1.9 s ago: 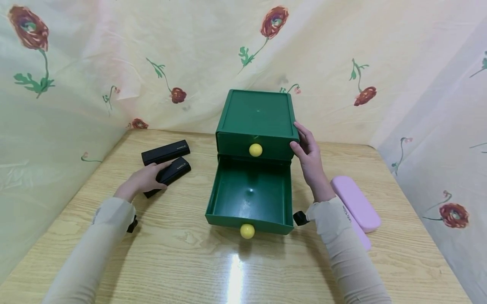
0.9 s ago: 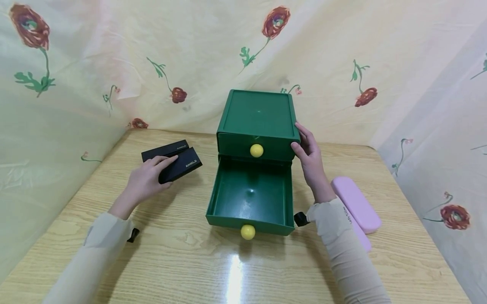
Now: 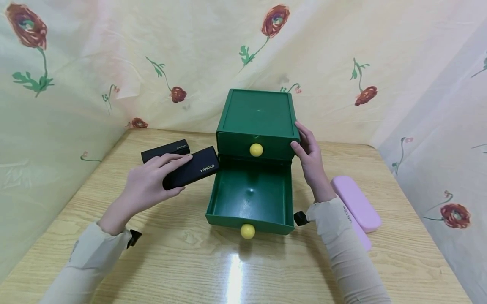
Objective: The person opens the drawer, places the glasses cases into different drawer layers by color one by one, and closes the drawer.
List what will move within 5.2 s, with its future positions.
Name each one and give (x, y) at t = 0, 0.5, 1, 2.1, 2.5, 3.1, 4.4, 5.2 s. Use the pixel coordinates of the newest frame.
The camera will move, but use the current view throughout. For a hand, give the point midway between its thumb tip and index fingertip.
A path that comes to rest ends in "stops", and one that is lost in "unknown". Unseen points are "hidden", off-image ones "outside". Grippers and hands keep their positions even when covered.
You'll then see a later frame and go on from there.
black glasses case: (189, 169) (211, 171) (235, 178) (254, 178) (254, 178) (254, 180) (255, 174) (255, 174)
left hand: (196, 173) (217, 175) (240, 181) (260, 182) (261, 183) (261, 183) (260, 178) (258, 177)

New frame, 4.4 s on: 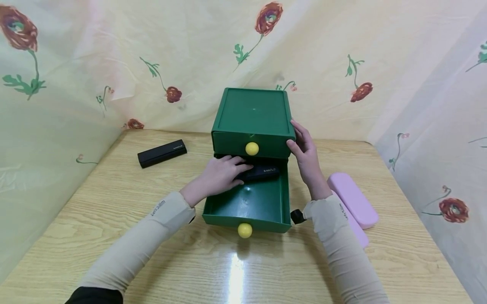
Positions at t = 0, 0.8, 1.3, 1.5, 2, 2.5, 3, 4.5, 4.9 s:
left hand: (257, 176) (255, 176) (248, 180) (239, 178) (199, 165) (185, 157) (181, 153) (173, 153) (174, 153)

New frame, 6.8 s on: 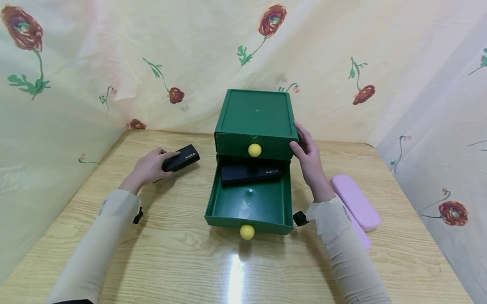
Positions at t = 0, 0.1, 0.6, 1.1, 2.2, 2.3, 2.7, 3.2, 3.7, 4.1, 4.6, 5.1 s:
black glasses case: (176, 162) (177, 161) (179, 166) (180, 168) (223, 172) (229, 174) (245, 180) (256, 187) (254, 193) (251, 196) stops
left hand: (184, 164) (184, 164) (185, 169) (185, 173) (228, 179) (233, 181) (249, 188) (260, 196) (261, 201) stops

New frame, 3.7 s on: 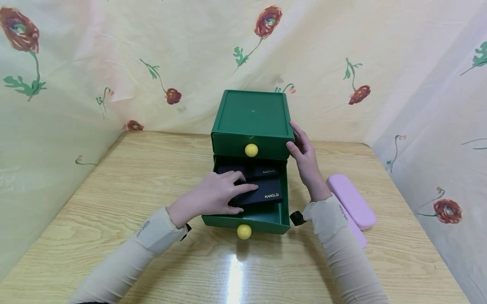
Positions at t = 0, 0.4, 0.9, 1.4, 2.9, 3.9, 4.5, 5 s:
black glasses case: (250, 193) (248, 195) (248, 196) (247, 197) (246, 176) stops
left hand: (258, 201) (257, 202) (257, 204) (258, 202) (251, 216) (246, 236) (246, 237) (248, 229)

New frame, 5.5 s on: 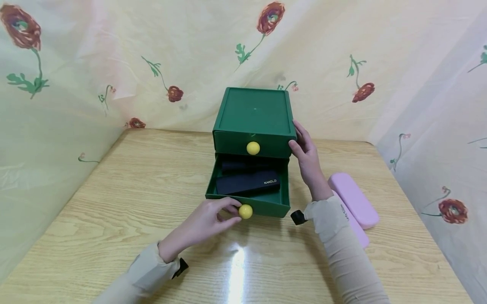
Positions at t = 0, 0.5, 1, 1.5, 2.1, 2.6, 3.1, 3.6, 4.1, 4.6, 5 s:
green drawer with yellow knob: (248, 188) (249, 185) (248, 185) (249, 185) (250, 182) (250, 177) (252, 173) (252, 170) (253, 168) stops
left hand: (249, 215) (250, 210) (252, 213) (255, 214) (256, 207) (258, 196) (260, 188) (261, 182) (261, 178) (262, 175) (261, 173)

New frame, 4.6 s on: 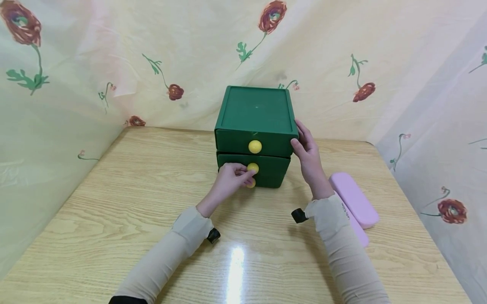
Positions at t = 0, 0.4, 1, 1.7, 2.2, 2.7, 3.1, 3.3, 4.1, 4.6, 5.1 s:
left hand: (262, 174) (262, 172) (261, 171) (256, 172) (241, 170) (222, 152) (223, 140) (223, 134) (226, 123) (232, 124) (230, 125)

